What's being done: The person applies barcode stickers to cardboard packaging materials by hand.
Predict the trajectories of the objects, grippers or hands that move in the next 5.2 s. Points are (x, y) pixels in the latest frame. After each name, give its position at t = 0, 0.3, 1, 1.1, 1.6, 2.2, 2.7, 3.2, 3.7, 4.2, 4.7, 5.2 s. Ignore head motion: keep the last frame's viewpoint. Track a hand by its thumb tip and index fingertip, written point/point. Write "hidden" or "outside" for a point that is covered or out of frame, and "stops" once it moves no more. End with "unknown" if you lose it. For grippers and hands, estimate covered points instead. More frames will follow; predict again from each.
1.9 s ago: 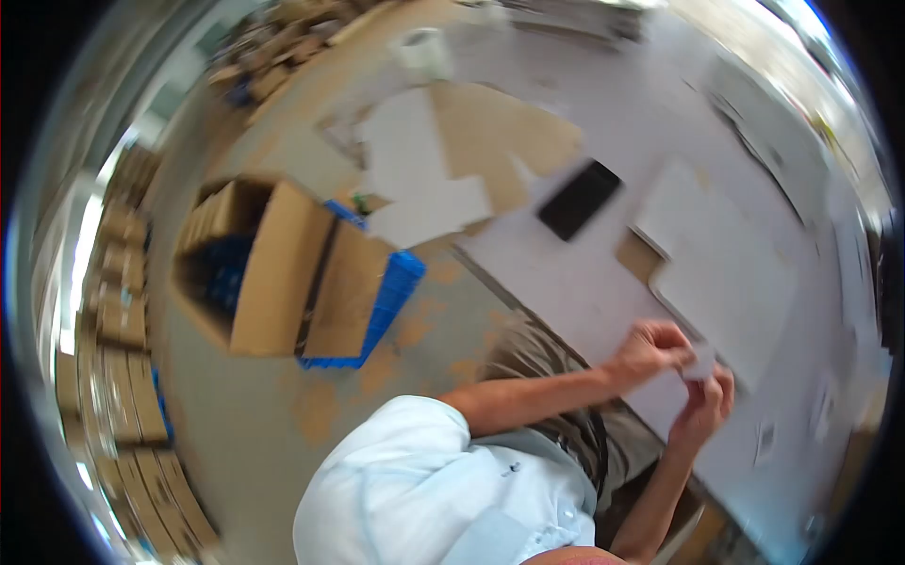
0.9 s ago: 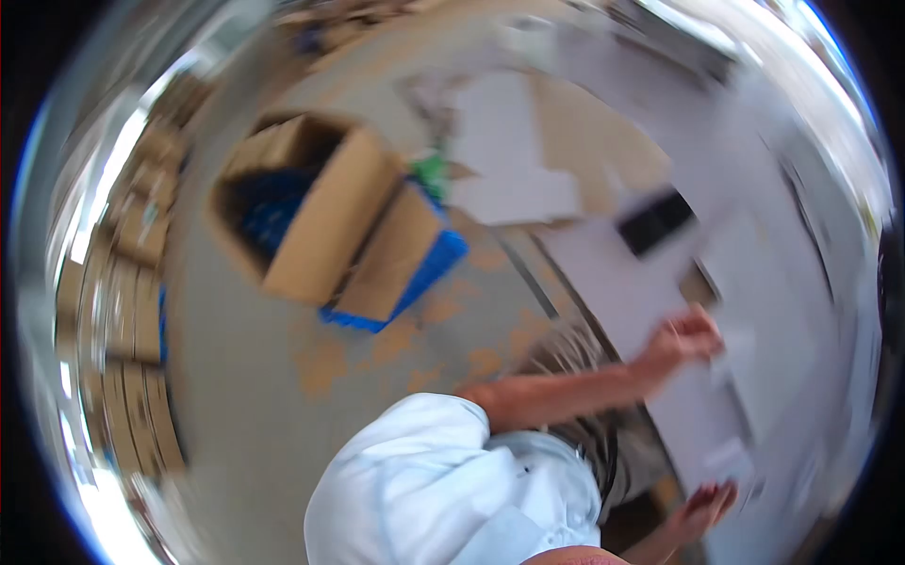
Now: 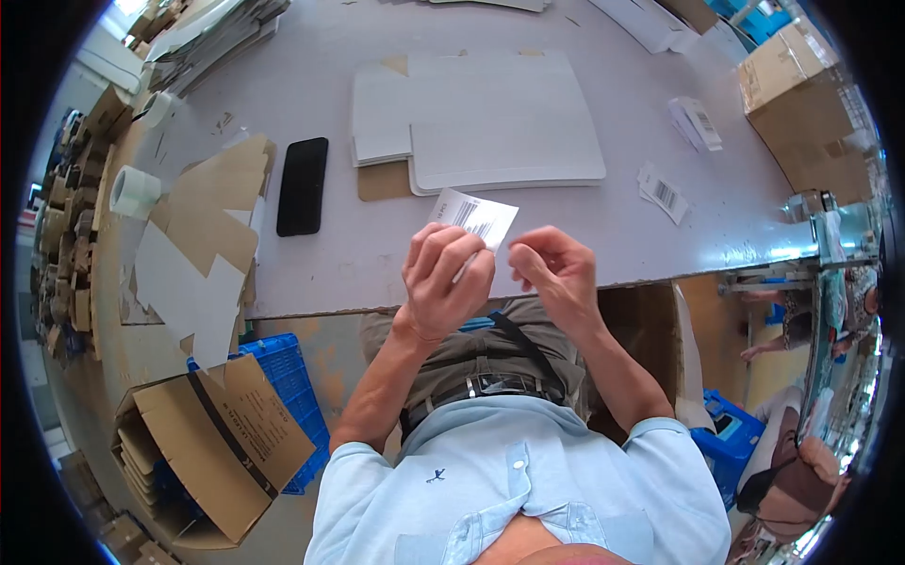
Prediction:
white barcode sticker: (474, 219) (467, 213) (516, 164) (513, 142) (502, 140) (502, 142) (505, 138) (504, 142) (504, 142) (504, 142) (505, 146) (481, 155)
flat white cardboard box blank: (484, 120) (484, 120) (484, 120) (484, 120) (484, 120) (484, 120) (484, 120) (484, 120) (484, 120) (484, 120) (476, 95) (458, 98)
left hand: (486, 251)/(487, 255) (488, 252)/(492, 250) (482, 162)/(477, 167) (483, 140)/(473, 147) (474, 139)/(465, 146) (472, 137)/(464, 146) (501, 148)/(491, 121) (474, 184)/(477, 157) (460, 176)/(450, 168) (455, 181)/(446, 179) (465, 186)/(456, 175) (469, 185)/(460, 171)
right hand: (514, 246)/(513, 248) (498, 226)/(497, 233) (555, 164)/(559, 170) (546, 144)/(553, 150) (528, 136)/(538, 146) (524, 136)/(540, 148) (523, 166)/(535, 124) (552, 186)/(555, 156) (558, 76)/(566, 55) (534, 64)/(534, 47) (555, 31)/(568, 25) (558, 45)/(545, 34)

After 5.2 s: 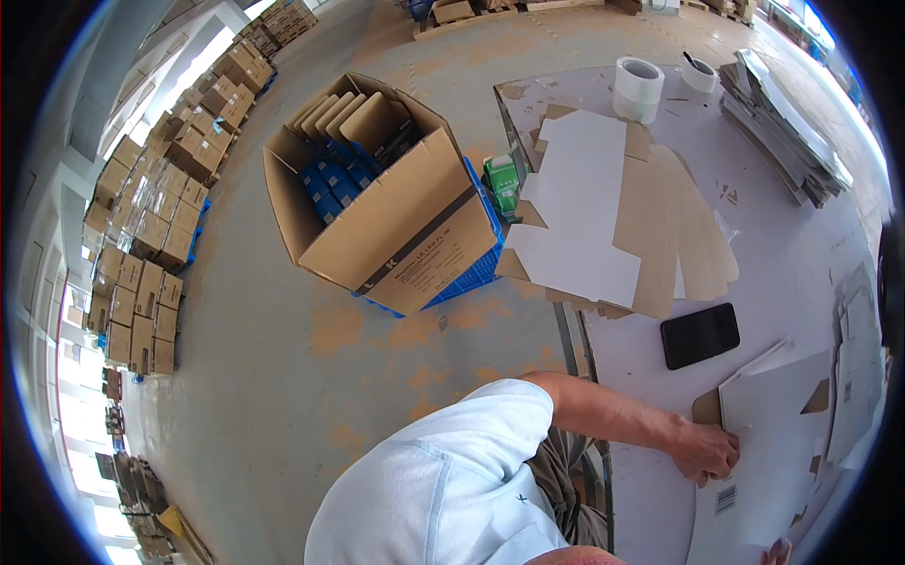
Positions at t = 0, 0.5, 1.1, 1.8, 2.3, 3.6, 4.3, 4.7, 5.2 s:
white barcode sticker: (725, 499) (728, 498) hidden (844, 424) (844, 424) (844, 424) hidden hidden hidden
flat white cardboard box blank: (766, 466) (759, 474) hidden (853, 442) (853, 442) (853, 442) (853, 442) hidden hidden
white barcode sticker: outside outside outside outside outside (695, 554) (689, 526) (689, 533) (698, 524)
left hand: (702, 487)/(712, 477) (709, 482)/(718, 478) (720, 484)/(728, 480) (712, 492)/(733, 488) (718, 489)/(726, 490) (704, 548)/(696, 548) (687, 543)/(701, 537) (693, 528)/(694, 529) (698, 519)/(698, 520)
right hand: (795, 515)/(805, 500) (722, 555)/(729, 549) unknown

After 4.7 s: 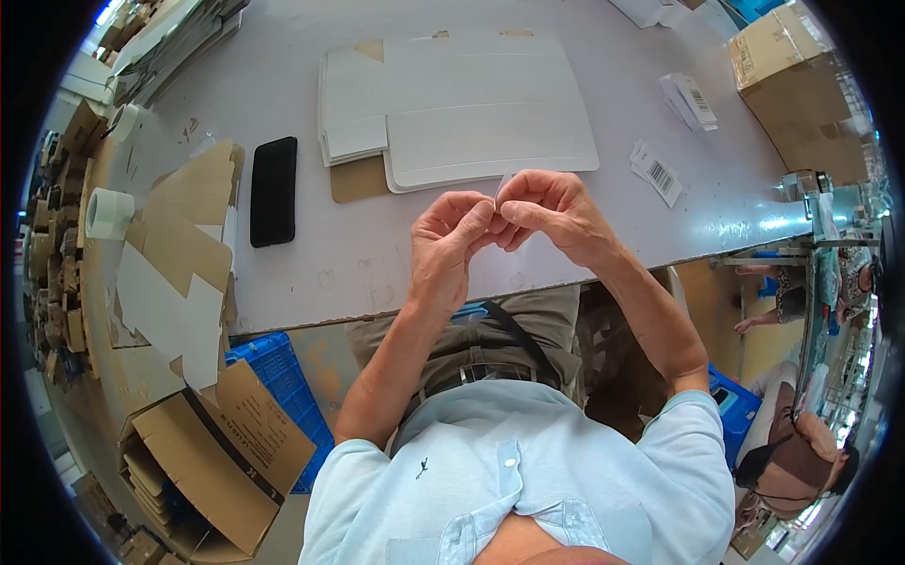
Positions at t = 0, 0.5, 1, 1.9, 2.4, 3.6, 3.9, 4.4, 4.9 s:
white barcode sticker: (502, 201) (492, 186) hidden hidden (461, 208) (478, 213) (476, 204) (472, 197) (441, 190)
white sticker backing paper: (503, 201) (493, 186) hidden hidden (461, 209) (479, 214) (477, 205) (473, 198) (480, 199)
left hand: (481, 205)/(488, 200) (468, 197)/(474, 196) (471, 200)/(474, 205) (431, 201)/(430, 208) (431, 197)/(437, 207) (455, 207)/(462, 216) (460, 206)/(465, 209) (467, 223)/(463, 209) (421, 198)/(429, 198)
right hand: (506, 207)/(497, 208) (493, 204)/(482, 206) (480, 207)/(479, 212) (445, 198)/(455, 210) (450, 200)/(451, 208) (469, 210)/(468, 217) (475, 205)/(471, 212) (476, 212)/(474, 217) (523, 200)/(523, 205)

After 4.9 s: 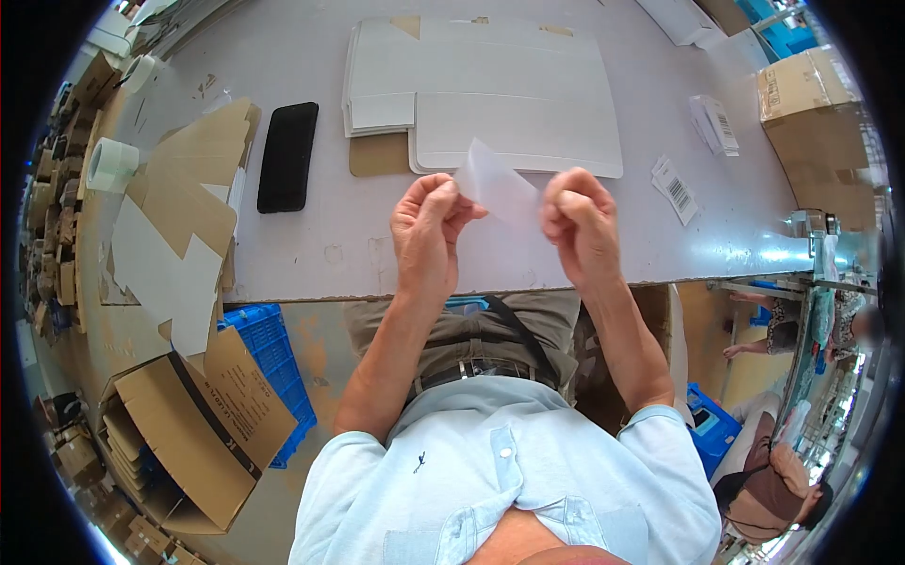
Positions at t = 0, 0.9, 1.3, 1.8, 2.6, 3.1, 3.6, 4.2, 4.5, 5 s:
white barcode sticker: (471, 177) (506, 170) (525, 167) (511, 164) (517, 123) stops
white sticker backing paper: (511, 191) (649, 301) hidden hidden hidden hidden hidden hidden hidden hidden
left hand: (448, 182)/(457, 183) (470, 189)/(476, 187) (504, 211)/(497, 203) (489, 224)/(470, 190) (496, 119)/(481, 130) (495, 119)/(481, 132) (469, 121)/(451, 113) (471, 167)/(481, 148) (457, 172)/(455, 159) (461, 170)/(452, 158)
right hand: (553, 198)/(553, 203) (671, 309)/(671, 308) (608, 263)/(609, 260) (545, 187)/(547, 202) (541, 125)/(552, 136) (540, 123)/(553, 133) (557, 119)/(572, 123) (564, 180)/(566, 142) (594, 117)/(598, 91) (554, 48)/(561, 24)

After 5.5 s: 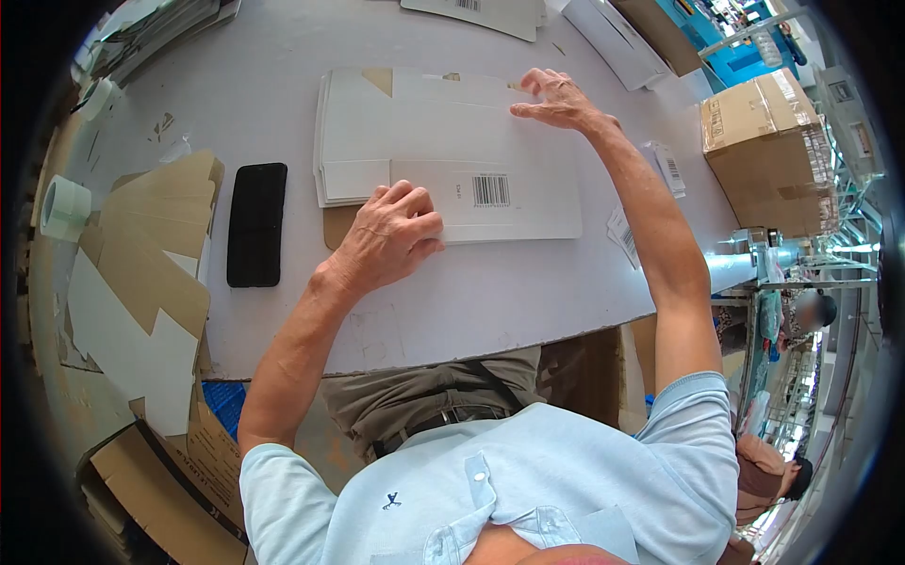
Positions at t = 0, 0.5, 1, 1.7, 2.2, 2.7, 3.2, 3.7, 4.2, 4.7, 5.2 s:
white barcode sticker: (488, 189) (488, 194) (492, 193) (463, 8) stops
flat white cardboard box blank: (454, 153) (462, 140) (476, 144) outside stops
white barcode sticker: (628, 240) (628, 240) (628, 240) (628, 240) (628, 240) (625, 235) (590, 275) (562, 266) (562, 277) hidden hidden
left hand: (438, 244)/(433, 235) (435, 243)/(428, 235) (438, 244)/(435, 233) (451, 240)/(451, 216) (455, 237)/(465, 204) (453, 223)/(461, 209) (593, 277)/(589, 279) (562, 284)/(555, 278) (587, 298)/(585, 291) (596, 295)/(592, 292) (620, 318)/(616, 313)
right hand: (515, 116)/(526, 95) (562, 97)/(559, 69) (572, 182)/(568, 172) (557, 20)/(569, 18) (638, 245)/(651, 228) (639, 259)/(641, 260) (621, 304)/(621, 295) (624, 290)/(616, 292) (603, 305)/(592, 308) (609, 302)/(599, 305) (624, 325)/(615, 324)

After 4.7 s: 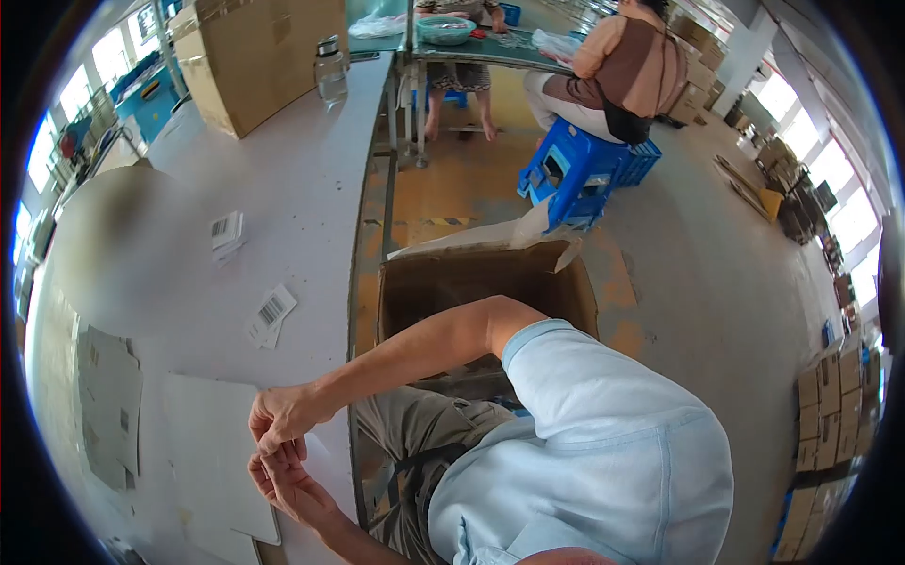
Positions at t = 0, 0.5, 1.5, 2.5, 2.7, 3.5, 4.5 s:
white barcode sticker: hidden hidden (262, 457) (313, 451) (320, 445) hidden hidden
left hand: (264, 459)/(267, 452) (274, 448)/(276, 441) (260, 469)/(261, 464) (283, 455)/(287, 448) (284, 453)/(283, 439) (254, 462)/(258, 458) (255, 456)/(260, 453)
right hand: (265, 453)/(273, 454) (280, 445)/(285, 444) (264, 458)/(268, 465) (291, 454)/(295, 452) (294, 456)/(296, 449) (267, 459)/(268, 459) (262, 457)/(265, 454)

